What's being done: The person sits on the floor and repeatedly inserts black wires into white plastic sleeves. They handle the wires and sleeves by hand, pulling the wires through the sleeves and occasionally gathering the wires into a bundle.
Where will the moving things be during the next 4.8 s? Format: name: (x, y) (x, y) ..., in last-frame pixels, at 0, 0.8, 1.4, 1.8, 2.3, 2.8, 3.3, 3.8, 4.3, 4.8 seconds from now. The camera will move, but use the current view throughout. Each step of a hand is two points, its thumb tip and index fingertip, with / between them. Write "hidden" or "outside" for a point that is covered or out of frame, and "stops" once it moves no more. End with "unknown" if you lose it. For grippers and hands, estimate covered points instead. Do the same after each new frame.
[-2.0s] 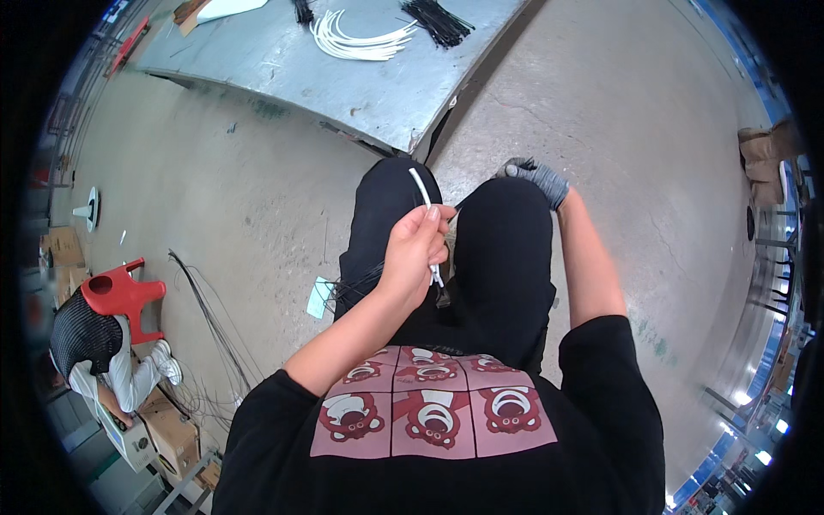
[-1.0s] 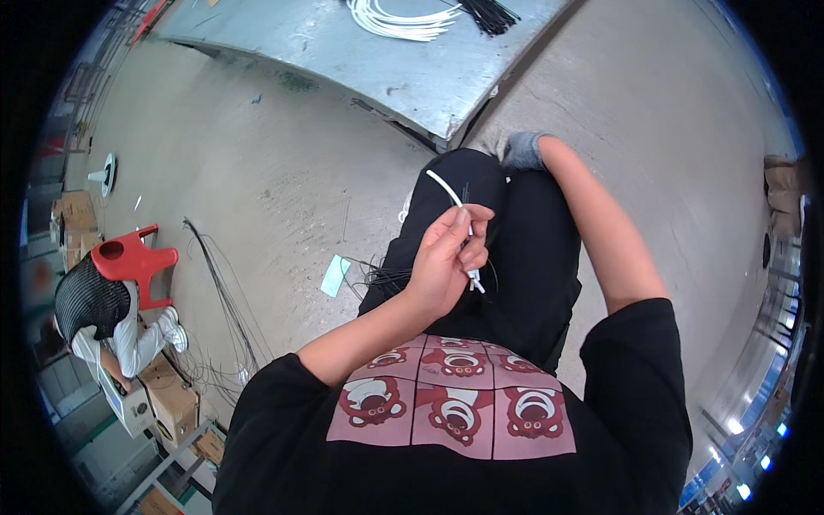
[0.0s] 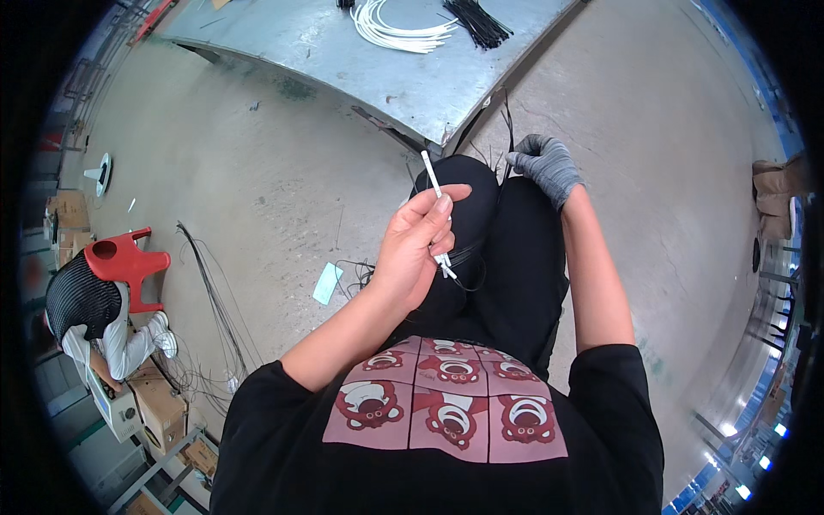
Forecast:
white plastic sleeve: (435, 184) (409, 172) (426, 165) (400, 165) (396, 167) (420, 176) (426, 175) (407, 169) (416, 167) (376, 153)
bundle of black wires: (444, 264) (426, 263) (436, 257) (428, 256) (424, 255) (423, 256) (439, 269) (424, 263) (417, 249) (412, 251)
left hand: (446, 201)/(465, 195) (435, 179)/(452, 179) (456, 182)/(468, 180) (422, 171)/(445, 172) (427, 180)/(445, 174) (439, 189)/(449, 182) (435, 177)/(455, 192) (423, 183)/(436, 183) (432, 181)/(433, 180) (401, 168)/(414, 161)
right hand: (509, 156)/(516, 158) (504, 189)/(493, 200) (492, 199)/(491, 195) (494, 202)/(489, 190) (483, 210)/(482, 199) (480, 215)/(476, 199) (468, 224)/(458, 212) (485, 212)/(468, 218) (473, 205)/(469, 198) (481, 203)/(471, 204)

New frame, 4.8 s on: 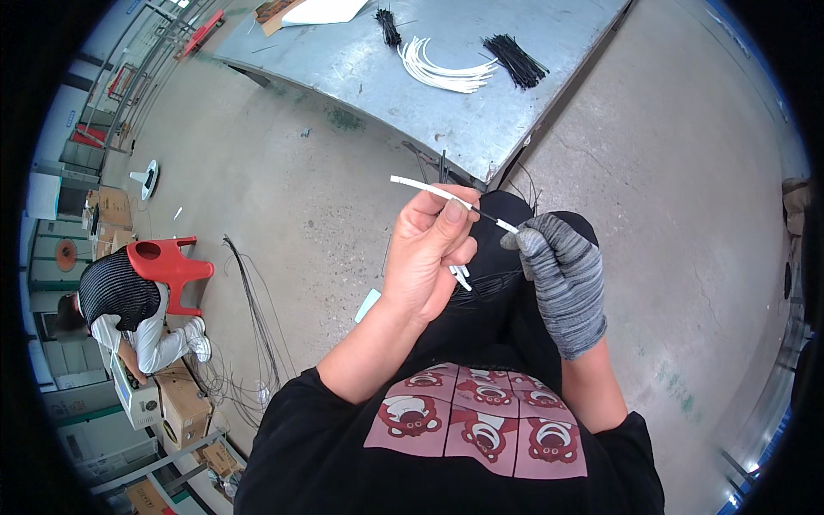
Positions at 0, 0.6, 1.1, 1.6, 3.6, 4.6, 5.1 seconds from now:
white plastic sleeve: (433, 189) (455, 203) (476, 216) (340, 166) (485, 221) (454, 197) (469, 211)
bundle of black wires: (460, 277) (465, 280) (461, 272) (414, 245) (465, 275) (458, 274) (464, 284)
left hand: (454, 203)/(464, 197) (482, 221)/(490, 220) (479, 211)/(483, 211) (365, 165)/(376, 169) (495, 223)/(494, 222) (468, 198)/(481, 193) (479, 211)/(496, 212)
right hand: (522, 236)/(513, 238) (517, 242)/(520, 232) (520, 239)/(517, 229) (574, 250)/(544, 265) (522, 224)/(515, 224) (534, 222)/(519, 222) (514, 241)/(510, 228)

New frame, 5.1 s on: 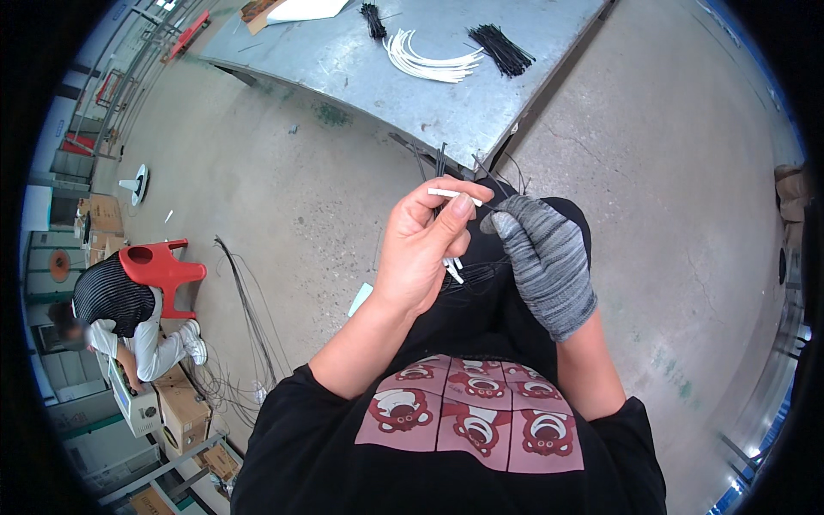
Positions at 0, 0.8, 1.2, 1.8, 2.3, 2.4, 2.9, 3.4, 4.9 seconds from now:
white plastic sleeve: (456, 196) (468, 200) (469, 206) (472, 203) (450, 188) (460, 195) (438, 184) (448, 189) (477, 195)
bundle of black wires: (453, 269) (449, 263) (464, 275) (455, 263) (441, 252) (447, 257) (445, 258) stops
left hand: (465, 195)/(483, 196) (468, 201)/(473, 201) (464, 199)/(475, 205) (465, 199)/(469, 194) (454, 190)/(457, 187) (462, 197)/(465, 193) (441, 186)/(455, 191) (451, 193)/(463, 197) (479, 206)/(484, 204)
right hand: (502, 225)/(498, 212) (494, 225)/(495, 213) (487, 227)/(487, 221) (493, 222)/(492, 222) (492, 216)/(497, 214) (490, 218)/(494, 214) (496, 223)/(499, 217) (490, 223)/(497, 219) (488, 236)/(493, 231)

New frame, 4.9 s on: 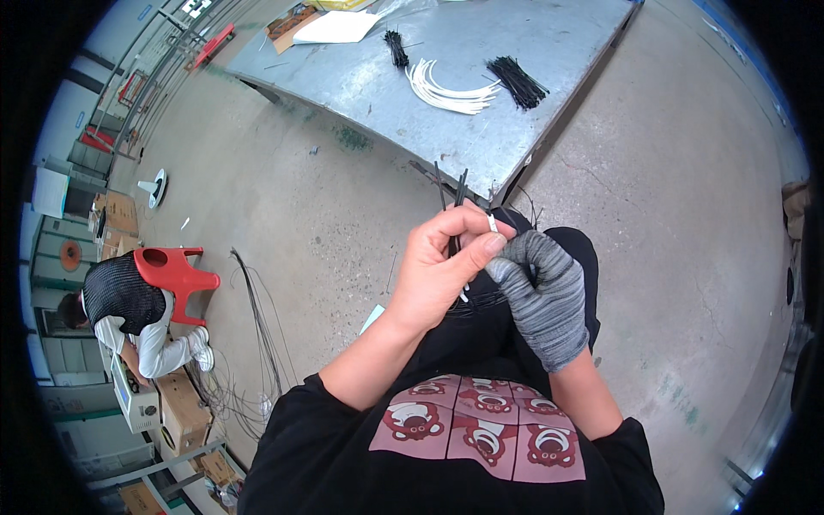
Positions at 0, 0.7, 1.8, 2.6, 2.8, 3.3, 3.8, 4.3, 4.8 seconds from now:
bundle of black wires: (462, 286) (450, 267) (465, 246) (501, 245) (511, 246) (510, 234) (518, 220) (518, 208) (511, 210)
left hand: (494, 234)/(498, 233) (473, 213)/(471, 217) (488, 184)/(493, 185) (522, 211)/(518, 215) (530, 230)/(523, 231) (502, 187)/(446, 102) (514, 179)/(515, 187) (521, 175)/(528, 189) (519, 170)/(526, 189)
right hand: (501, 262)/(506, 258) (499, 262)/(504, 252) (513, 233)/(505, 220) (547, 210)/(545, 192) (547, 209)/(549, 201) (539, 165)/(531, 151) (539, 158)/(532, 159) (541, 157)/(536, 127) (537, 160)/(527, 139)

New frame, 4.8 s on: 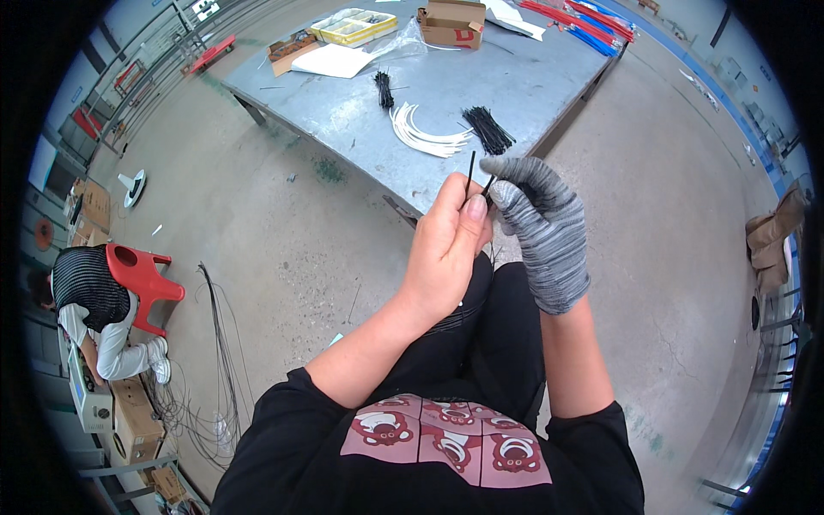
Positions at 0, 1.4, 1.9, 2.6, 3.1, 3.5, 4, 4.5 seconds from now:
bundle of black wires: (474, 229) (475, 199) (462, 201) (472, 198) (483, 192) (480, 227) (484, 193) (443, 208)
left hand: (482, 196)/(487, 213) (471, 173)/(466, 169) (452, 166)/(457, 166) (491, 147)/(479, 154) (504, 171)/(515, 190) (481, 205)/(514, 224) (481, 205)/(479, 210) (442, 211)/(447, 227)
right hand: (497, 189)/(491, 173) (508, 92)/(497, 95) (498, 83)/(486, 87) (505, 74)/(488, 77) (529, 64)/(512, 71) (541, 78)/(521, 86) (483, 183)/(480, 186) (487, 172)/(486, 173)

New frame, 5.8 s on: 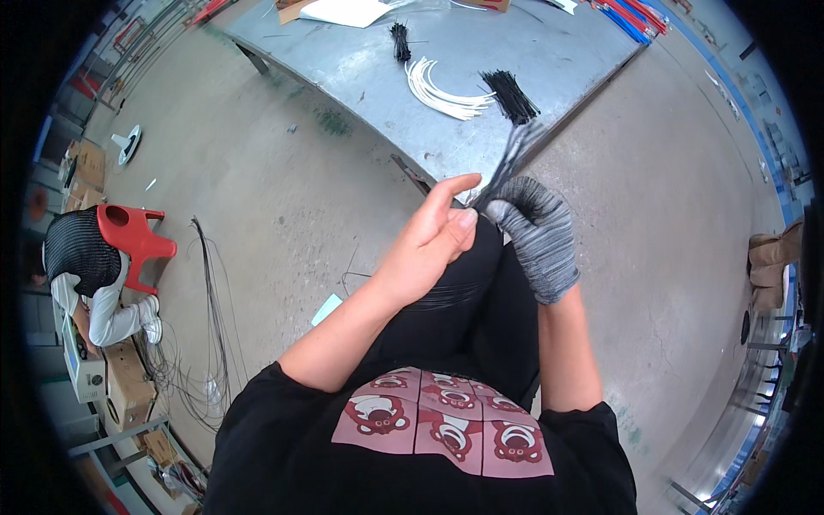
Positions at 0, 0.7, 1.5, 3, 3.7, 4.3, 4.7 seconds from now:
bundle of black wires: (472, 210) (469, 216) (475, 212) (483, 215) (531, 261) (527, 277) (517, 274)
black zip tie: (483, 211) (478, 222) (487, 215) (489, 224) (507, 272) (536, 363) (528, 363)
left hand: (474, 212)/(481, 185) (472, 217)/(494, 215) (475, 212)/(499, 211) (482, 220)/(495, 217) (494, 281)/(518, 270) (509, 315)/(547, 267) (495, 279)/(524, 253)
right hand: (494, 205)/(495, 195) (496, 242)/(499, 234) (507, 233)/(513, 228) (503, 246)/(515, 244) (513, 315)/(528, 296) (492, 340)/(510, 322) (491, 324)/(512, 305)

